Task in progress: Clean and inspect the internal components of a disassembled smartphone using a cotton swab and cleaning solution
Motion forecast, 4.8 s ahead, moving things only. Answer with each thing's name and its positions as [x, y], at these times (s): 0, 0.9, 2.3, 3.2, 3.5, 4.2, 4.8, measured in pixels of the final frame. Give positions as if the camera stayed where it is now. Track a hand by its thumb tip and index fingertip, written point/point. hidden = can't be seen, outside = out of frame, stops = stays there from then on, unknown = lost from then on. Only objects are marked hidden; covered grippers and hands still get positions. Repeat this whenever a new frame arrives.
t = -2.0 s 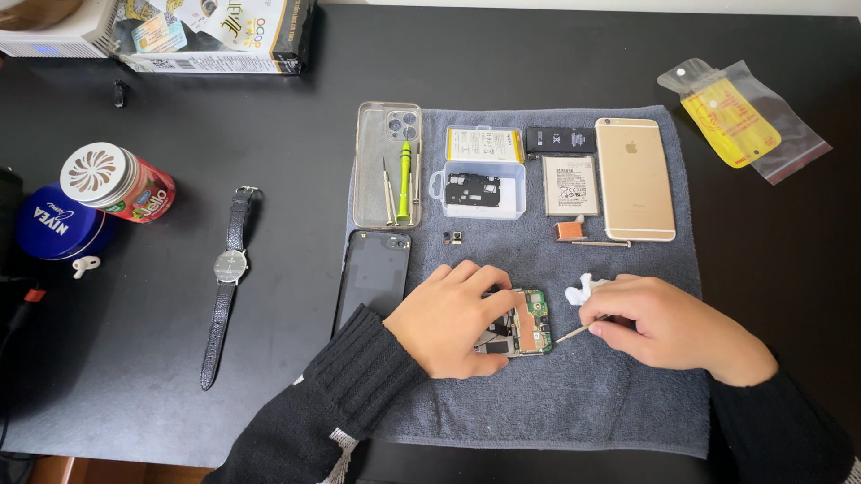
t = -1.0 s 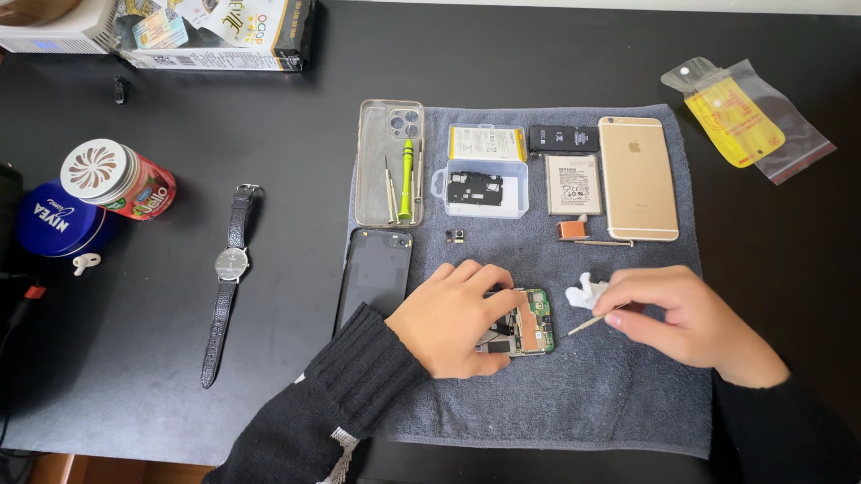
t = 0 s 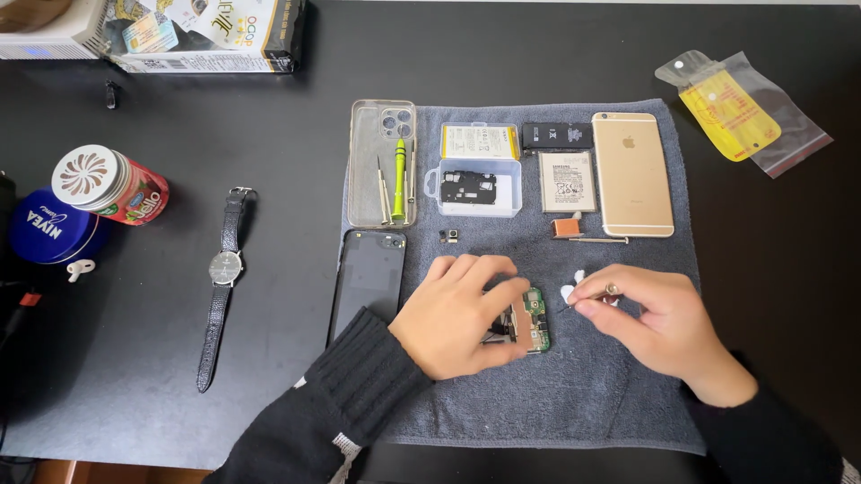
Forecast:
silver precision screwdriver: [600, 296] [568, 317] [559, 318] [558, 319] [560, 320] [561, 319] [569, 306]
left hand: [522, 349]/[524, 290] [512, 360]/[513, 292] stops
right hand: [581, 306]/[576, 302] [563, 328]/[557, 329] [560, 321]/[544, 324] [559, 322]/[543, 324] [559, 323]/[544, 327] [558, 322]/[546, 328] [566, 311]/[552, 314]

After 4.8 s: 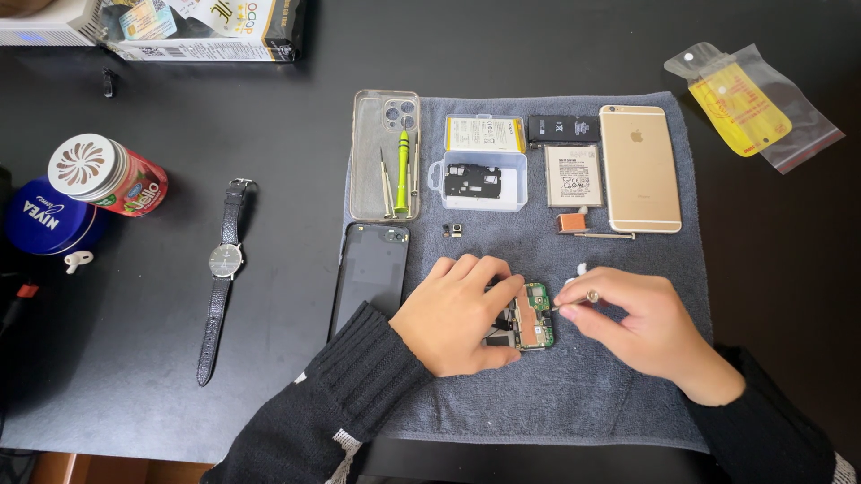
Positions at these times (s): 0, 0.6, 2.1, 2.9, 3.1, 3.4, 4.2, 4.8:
opened smartphone with exposed circuit board: [499, 320] [500, 320] [499, 321] [500, 322] [500, 323] [501, 323] [504, 339] [503, 339]
left hand: [511, 357]/[518, 287] [512, 356]/[518, 285] [512, 356]/[518, 285] [514, 357]/[520, 288] [514, 357]/[521, 287] [514, 357]/[521, 287] [514, 374]/[525, 309] [514, 375]/[525, 309]

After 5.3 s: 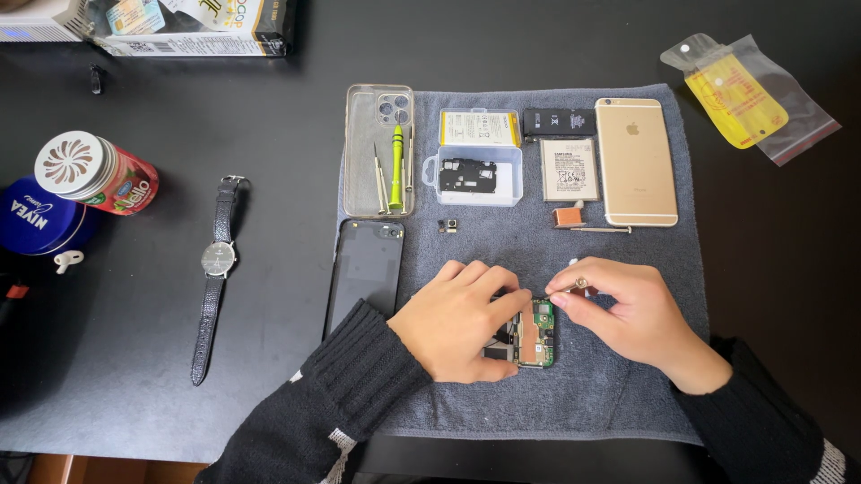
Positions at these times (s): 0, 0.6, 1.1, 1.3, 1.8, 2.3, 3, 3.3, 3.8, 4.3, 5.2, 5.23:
silver precision screwdriver: [566, 289] [566, 288] [566, 288] [566, 288] [566, 289] [566, 289] [575, 287] [615, 236] [606, 249] stops
crumpled white cleaning wipe: [574, 262] [574, 262] [574, 262] [574, 262] [574, 262] [574, 262] [574, 262] [574, 262] [574, 262] [580, 282] [543, 306] [546, 305]
right hand: [559, 294]/[546, 294] [559, 293]/[546, 292] [559, 294]/[546, 292] [558, 294]/[547, 290] [558, 294]/[548, 293] [558, 294]/[549, 296] [561, 294]/[552, 291] [616, 254]/[614, 229] [621, 254]/[609, 242] [577, 296]/[571, 283] [555, 298]/[546, 306] [559, 296]/[548, 303]

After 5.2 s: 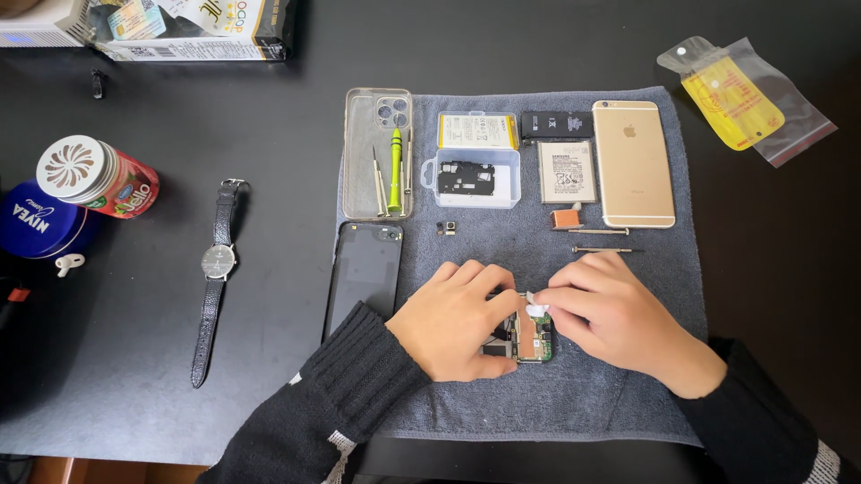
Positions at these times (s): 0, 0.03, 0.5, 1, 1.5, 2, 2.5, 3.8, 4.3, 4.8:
crumpled white cleaning wipe: [537, 307] [538, 305] [535, 304] [538, 325] [542, 325] [555, 333] [548, 344] [528, 343] [530, 335] [530, 326]
right hand: [552, 299]/[544, 308] [556, 297]/[545, 304] [554, 295]/[538, 304] [553, 313]/[540, 328] [553, 313]/[546, 331] [564, 322]/[554, 334] [556, 333]/[547, 348] [538, 335]/[525, 339] [543, 323]/[536, 339] [542, 317]/[535, 330]

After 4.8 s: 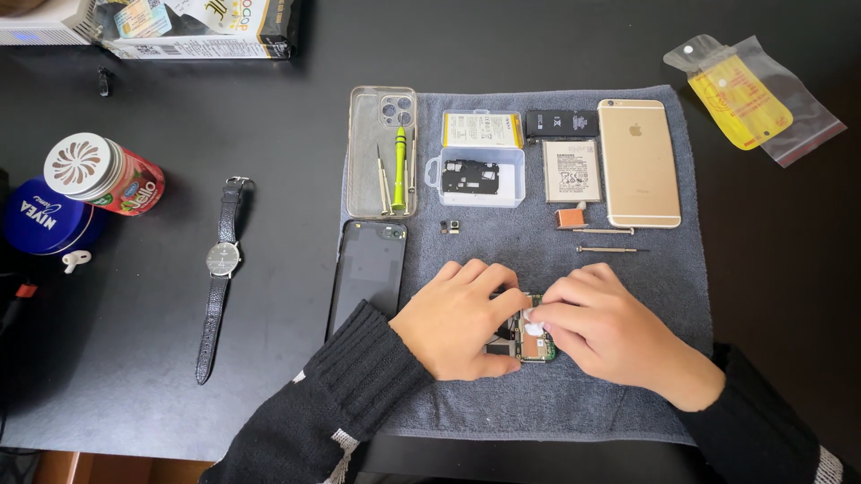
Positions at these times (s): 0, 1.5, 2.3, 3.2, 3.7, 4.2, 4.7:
crumpled white cleaning wipe: [533, 325] [645, 264] [644, 289] [619, 266] [603, 271] [559, 310] [583, 271]
opened smartphone with exposed circuit board: [500, 331] [497, 321] [498, 321] [518, 350] stops
left hand: [513, 368]/[507, 315] [496, 367]/[518, 278] [510, 355]/[509, 266] [488, 315]/[509, 263] [487, 313]/[502, 257] [491, 324]/[482, 328] [496, 323]/[477, 329]
right hand: [545, 317]/[538, 329] [642, 269]/[645, 276] [620, 286]/[633, 260] [627, 275]/[620, 267] [595, 304]/[589, 252] [594, 316]/[569, 313] [577, 293]/[574, 294]

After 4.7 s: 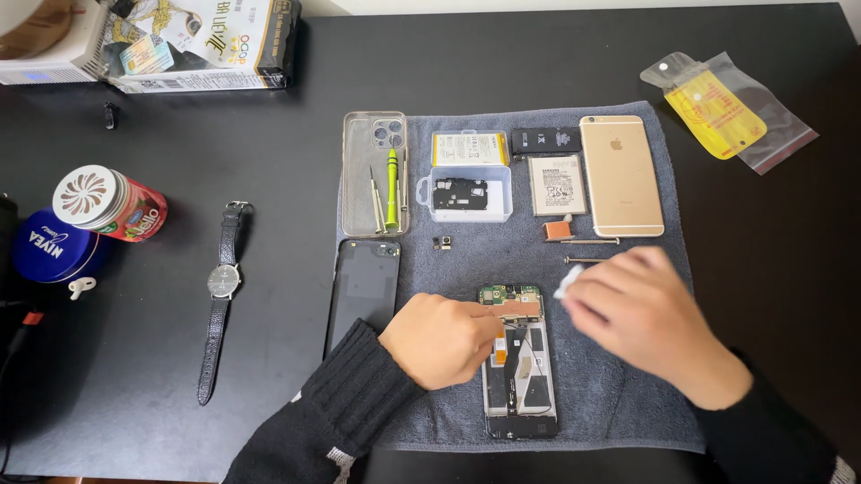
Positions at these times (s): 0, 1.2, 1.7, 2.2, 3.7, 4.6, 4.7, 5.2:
crumpled white cleaning wipe: [569, 281] [602, 262] [602, 262] [602, 262] [588, 267] [593, 271] [583, 275] [554, 293]
left hand: [489, 335]/[470, 341] [491, 331]/[481, 333] [491, 330]/[482, 333] [494, 328]/[486, 330] [429, 251]/[430, 250] [443, 254]/[438, 252] [439, 246]/[433, 256] [530, 318]/[530, 318]
right hand: [565, 303]/[562, 303] [552, 336]/[525, 324] [540, 338]/[524, 324] [535, 344]/[523, 326] [608, 303]/[589, 276] [595, 283]/[586, 260] [592, 281]/[574, 268] [560, 301]/[553, 299]

